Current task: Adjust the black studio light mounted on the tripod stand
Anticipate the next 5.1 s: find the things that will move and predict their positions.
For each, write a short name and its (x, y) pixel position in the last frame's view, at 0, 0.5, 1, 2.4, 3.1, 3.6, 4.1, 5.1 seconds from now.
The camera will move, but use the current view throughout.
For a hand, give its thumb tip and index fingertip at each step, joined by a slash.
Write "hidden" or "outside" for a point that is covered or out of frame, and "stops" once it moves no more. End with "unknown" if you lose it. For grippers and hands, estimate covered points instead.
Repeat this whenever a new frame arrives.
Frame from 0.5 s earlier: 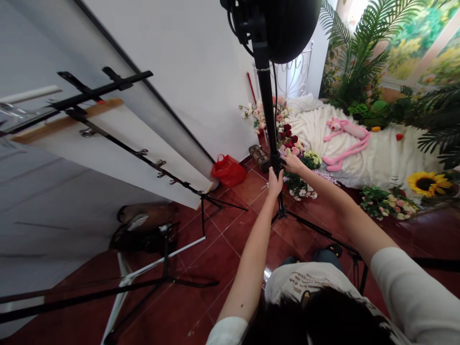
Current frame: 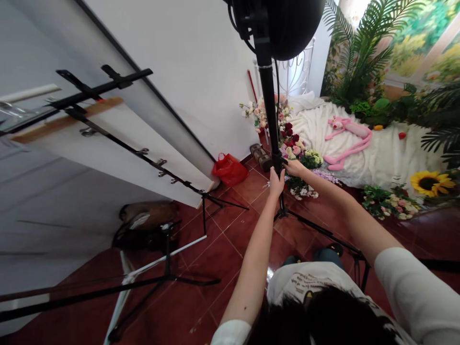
black studio light with round reflector on tripod stand: (272, 129) (273, 126) (274, 127) (274, 105) stops
right hand: (285, 167)/(281, 162) (290, 167)/(284, 165) (293, 180)/(287, 168) (261, 146)/(267, 154) (278, 172)/(275, 158) (285, 171)/(278, 164) (283, 161)/(283, 160) (279, 160)/(278, 161)

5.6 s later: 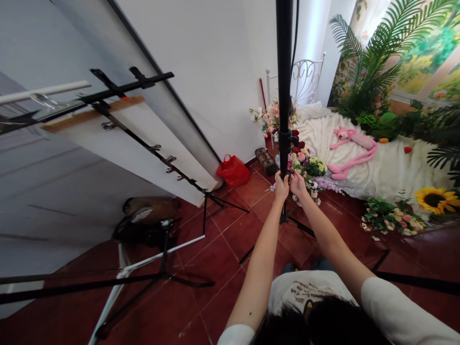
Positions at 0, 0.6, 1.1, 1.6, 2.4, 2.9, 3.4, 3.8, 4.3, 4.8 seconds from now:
black studio light with round reflector on tripod stand: (284, 115) (284, 115) (284, 116) (284, 114) (287, 122) (348, 206) stops
left hand: (286, 175)/(284, 172) (287, 176)/(284, 173) (286, 175)/(284, 172) (287, 176)/(284, 173) (288, 195)/(285, 195) unknown

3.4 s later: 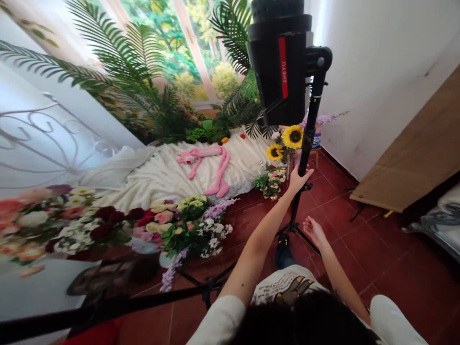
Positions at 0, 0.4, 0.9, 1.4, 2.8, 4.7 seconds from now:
black studio light with red stripe on tripod stand: (308, 139) (310, 138) (308, 141) (310, 140) (307, 133) (308, 168)
right hand: (306, 218)/(307, 221) (308, 193)/(307, 199) (308, 183)/(314, 192) (306, 183)/(313, 191) (293, 153)/(301, 148) (307, 192)/(308, 182)

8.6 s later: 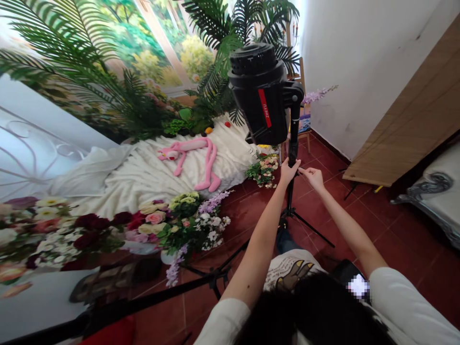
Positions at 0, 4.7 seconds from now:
black studio light with red stripe on tripod stand: (293, 146) (265, 201)
left hand: (302, 159)/(297, 162) (18, 331)/(48, 315)

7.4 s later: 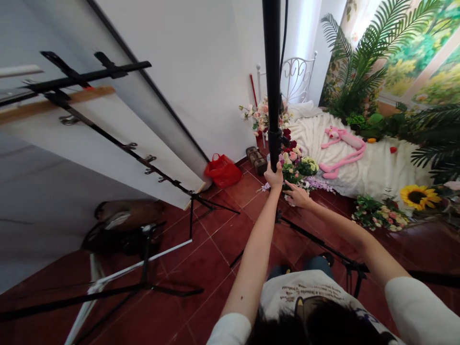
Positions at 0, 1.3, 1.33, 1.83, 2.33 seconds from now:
black studio light with round reflector on tripod stand: (274, 113) (276, 118) (275, 118) (276, 128) (276, 130)
left hand: (277, 159)/(277, 162) (284, 176)/(279, 173) (284, 176)/(278, 172) (284, 177)/(279, 171) (283, 178)/(278, 175)
right hand: (290, 192)/(283, 186) (265, 161)/(269, 151) (265, 162)/(269, 153) (267, 168)/(270, 161) (282, 182)/(279, 168)

